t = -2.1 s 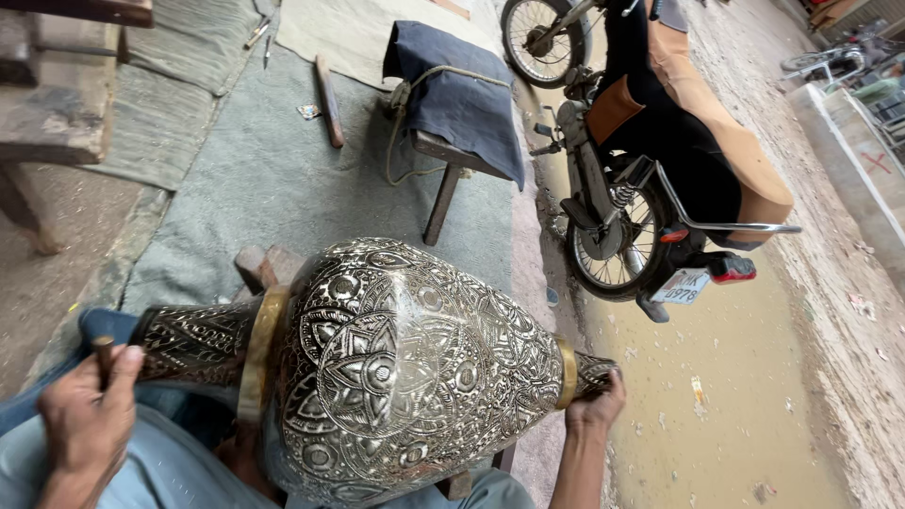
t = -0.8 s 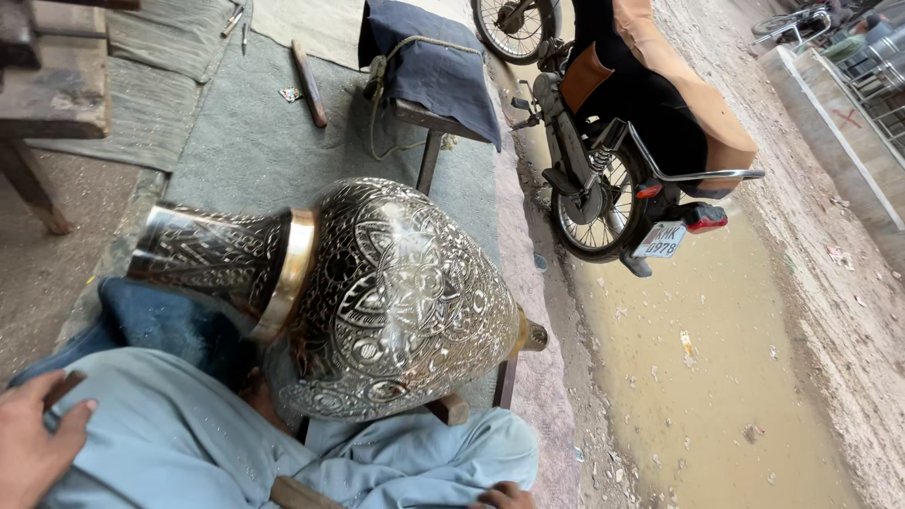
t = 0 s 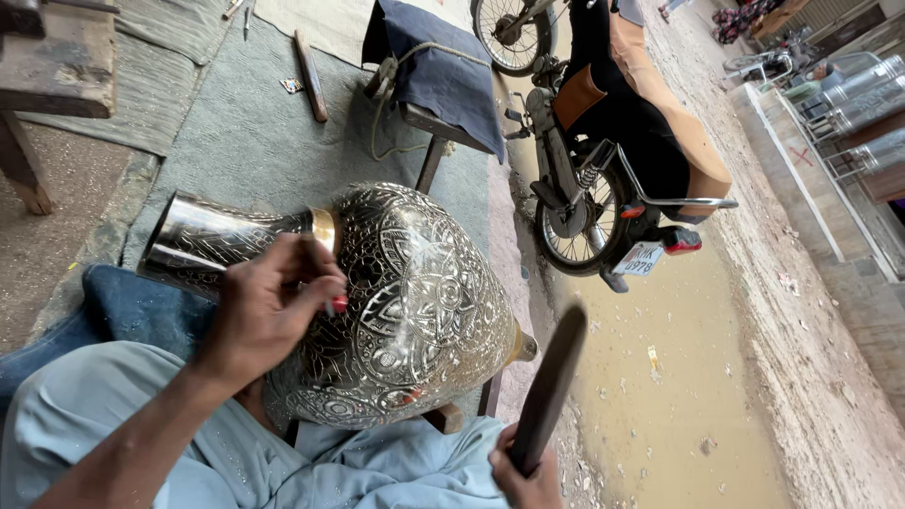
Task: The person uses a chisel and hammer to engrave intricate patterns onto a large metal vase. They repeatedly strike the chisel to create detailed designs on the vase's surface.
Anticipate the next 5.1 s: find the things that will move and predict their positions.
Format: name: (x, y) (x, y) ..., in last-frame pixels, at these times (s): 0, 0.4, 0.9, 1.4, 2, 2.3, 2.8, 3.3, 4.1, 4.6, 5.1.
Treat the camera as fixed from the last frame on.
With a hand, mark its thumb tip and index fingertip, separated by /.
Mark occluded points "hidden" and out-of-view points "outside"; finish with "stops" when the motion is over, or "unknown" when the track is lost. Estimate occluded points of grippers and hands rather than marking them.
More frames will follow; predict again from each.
small metal chisel: (317, 276) (374, 266) (375, 266) (385, 260) (389, 265) (389, 262) (391, 270) (386, 273) (381, 272) (374, 279) (376, 285)
long wooden hammer stick: (546, 393) (686, 260) (417, 227) (425, 158) (446, 147) (416, 218) (420, 166) (404, 228) (392, 229) (388, 213) (370, 225)
left hand: (336, 278)/(332, 274) (384, 288)/(392, 266) (384, 288)/(390, 268) (394, 284)/(392, 273) (395, 288)/(396, 275) (397, 288)/(394, 279) (398, 292)/(400, 278) (393, 290)/(398, 273) (392, 295)/(394, 278) (386, 302)/(389, 283) (389, 306)/(386, 292)
right hand: (488, 446)/(500, 441) (576, 334)/(583, 338) (538, 265)/(533, 250) (520, 257)/(516, 241) (532, 255)/(526, 246) (547, 263)/(528, 241) (524, 256)/(517, 244) (536, 253)/(525, 242) (539, 252)/(530, 240) (544, 253)/(522, 241) (527, 260)/(515, 243)

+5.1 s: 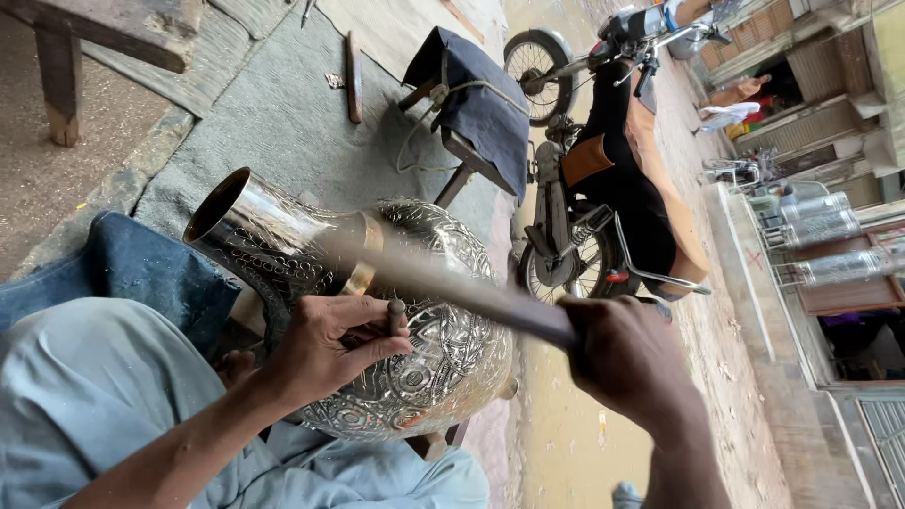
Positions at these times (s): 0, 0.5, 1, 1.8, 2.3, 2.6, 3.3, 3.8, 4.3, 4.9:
small metal chisel: (394, 320) (388, 329) (386, 335) (381, 340) (372, 347) (367, 351) hidden hidden hidden hidden
long wooden hammer stick: (455, 290) (441, 306) (440, 309) (428, 321) (398, 316) (417, 330) (414, 344) (415, 330) (374, 360) (343, 379)
left hand: (402, 346)/(402, 328) (398, 356)/(401, 334) (394, 361)/(399, 340) (393, 360)/(396, 345) (387, 365)/(384, 352) (388, 366)/(390, 357) (385, 366)/(386, 350) (384, 371)/(380, 355) (366, 372)/(369, 357) (371, 369)/(371, 355)
right hand: (554, 340)/(546, 320) (565, 352)/(554, 341) (559, 355)/(548, 343) (552, 349)/(530, 327) (557, 367)/(529, 333) (547, 368)/(533, 331) (542, 378)/(520, 351) (537, 380)/(518, 350) (544, 397)/(535, 366) (524, 382)/(511, 349)

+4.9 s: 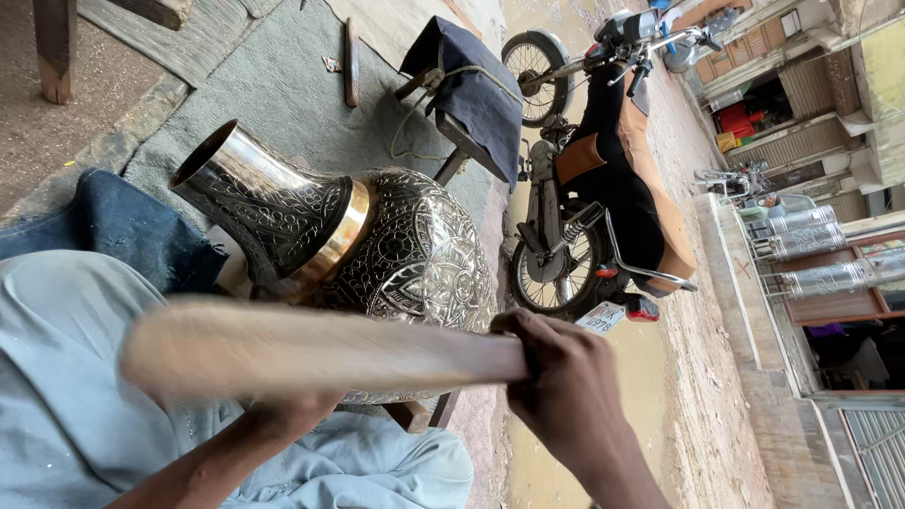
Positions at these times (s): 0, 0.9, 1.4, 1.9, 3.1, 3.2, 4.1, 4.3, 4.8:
small metal chisel: hidden hidden hidden (332, 356) (441, 369) (442, 370) (433, 392) (428, 401) (425, 414)
long wooden hammer stick: (339, 353) (349, 341) (375, 356) (290, 426) (493, 454) (490, 479) (462, 462) (476, 471) (417, 488)
left hand: (368, 347)/(368, 334) (366, 357)/(361, 335) (359, 357)/(361, 342) (371, 358)/(376, 344) (423, 385)/(446, 371) (424, 387)/(449, 372) (410, 397)/(438, 396) (411, 405)/(423, 400) (403, 413)/(413, 403)
right hand: (521, 360)/(509, 326) (523, 373)/(511, 320) (522, 395)/(508, 342) (509, 390)/(499, 346) (405, 474)/(406, 484) (412, 481)/(410, 491) (403, 463)/(411, 465) (407, 470)/(413, 470) (380, 477)/(387, 478)

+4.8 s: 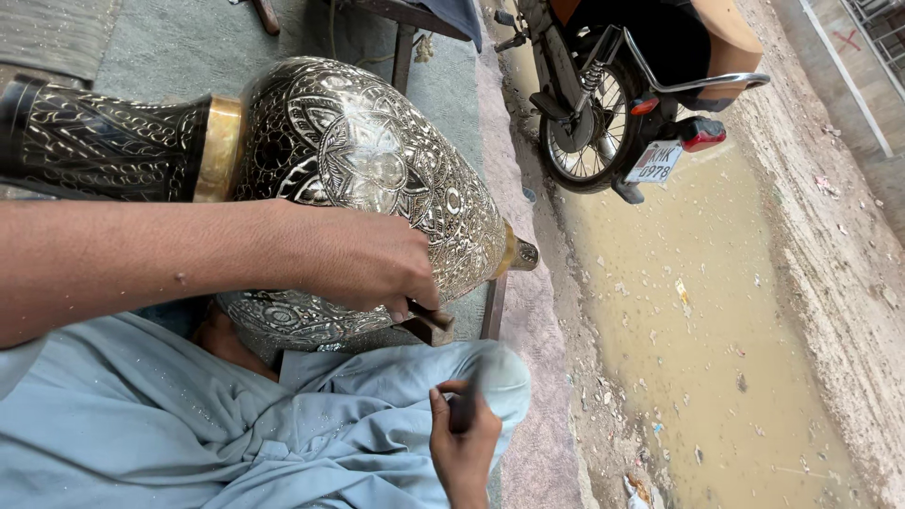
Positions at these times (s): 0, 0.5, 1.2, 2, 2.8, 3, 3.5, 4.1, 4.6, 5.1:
small metal chisel: (426, 314) (421, 312) (423, 304) (414, 326) (411, 332) (408, 332) (400, 332) (393, 338) (393, 329) (202, 150)
long wooden hammer stick: (474, 392) (484, 363) (532, 387) (540, 385) (524, 397) (489, 390) (449, 356) (437, 393) (458, 348) (470, 339)
left hand: (401, 320)/(410, 308) (393, 326)/(403, 310) (405, 319)/(427, 308) (398, 328)/(399, 316) (379, 340)/(393, 325) (374, 340)/(390, 323) (369, 343)/(381, 328) (362, 344)/(390, 342) (384, 315)/(394, 324) (228, 149)/(221, 142)
right hand: (434, 393)/(442, 392) (436, 390)/(440, 389) (431, 389)/(439, 389) (436, 386)/(445, 385) (433, 387)/(441, 387) (429, 386)/(436, 387) (416, 386)/(423, 387) (414, 378)/(421, 379) (419, 377)/(428, 381) (424, 383)/(433, 385)

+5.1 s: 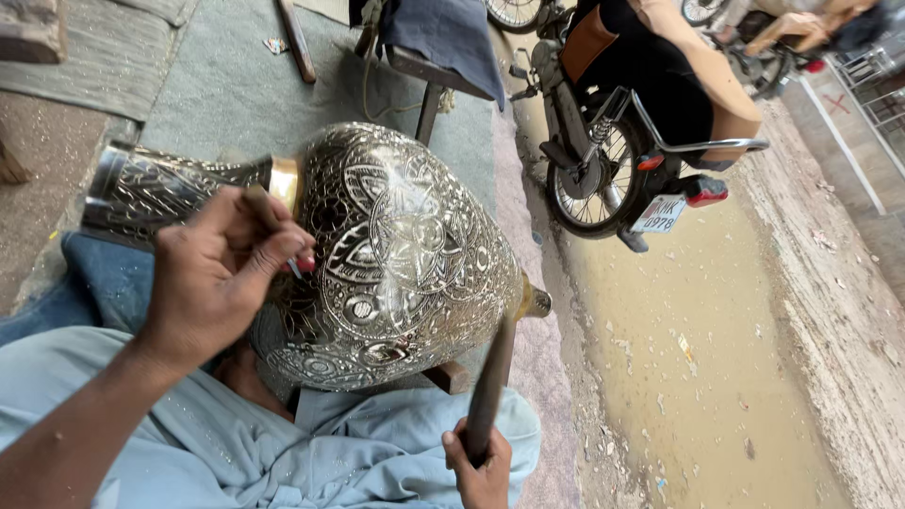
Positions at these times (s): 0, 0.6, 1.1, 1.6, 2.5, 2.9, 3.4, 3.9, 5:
small metal chisel: (274, 230) (284, 232) (395, 206) (412, 205) (417, 208) (413, 208) (406, 209) (401, 205) (384, 208)
long wooden hammer stick: (491, 386) (470, 368) (498, 316) (680, 252) (485, 211) (492, 213) (609, 184) (491, 203) (540, 225)
left hand: (296, 229)/(289, 222) (305, 248)/(302, 238) (394, 235)/(399, 220) (411, 229)/(420, 214) (407, 234)/(430, 217) (405, 237)/(421, 221) (400, 240)/(420, 213) (398, 238)/(417, 211) (379, 238)/(394, 218)
right hand: (447, 431)/(455, 432) (464, 402)/(472, 399) (492, 370)/(512, 368) (547, 284)/(563, 281) (506, 270)/(514, 253) (511, 271)/(516, 260) (518, 264)/(524, 262) (515, 259)/(524, 237) (525, 270)/(522, 255)

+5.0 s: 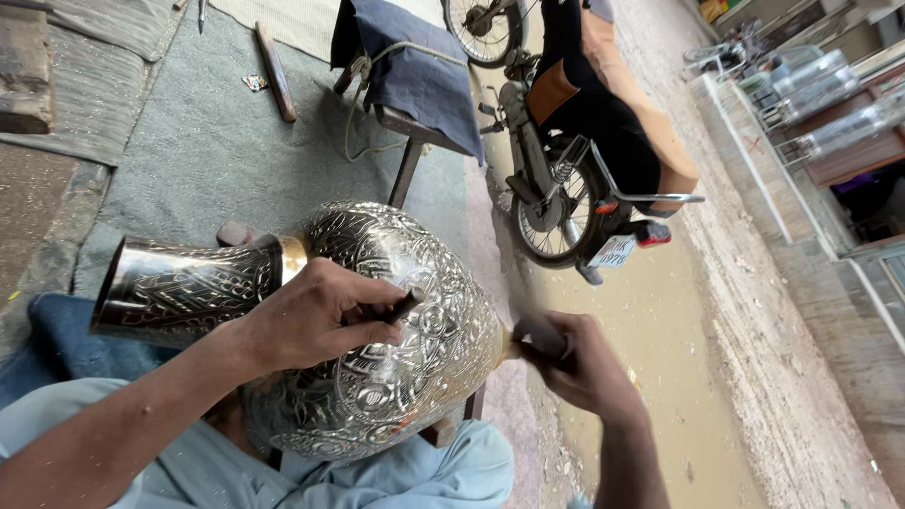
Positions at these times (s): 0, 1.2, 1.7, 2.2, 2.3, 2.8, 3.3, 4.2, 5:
small metal chisel: (402, 307) (403, 309) (396, 315) (396, 313) (397, 314) (396, 282) (452, 350) (456, 366) (452, 374)
long wooden hammer stick: (533, 318) (571, 245) (535, 297) (451, 297) (532, 246) (556, 369) (490, 390) (501, 395) (520, 410)
left hand: (396, 337)/(409, 316) (399, 340)/(409, 316) (394, 343)/(404, 321) (395, 344)/(406, 328) (396, 343)/(408, 321) (403, 313)/(403, 300) (438, 372)/(459, 361) (429, 386)/(446, 375) (423, 390)/(442, 378)
right hand: (518, 359)/(516, 344) (506, 332)/(510, 330) (503, 326)/(506, 318) (522, 338)/(516, 323) (498, 329)/(503, 324) (521, 385)/(526, 381) (485, 434)/(497, 437) (484, 423)/(491, 419) (487, 426)/(497, 420)

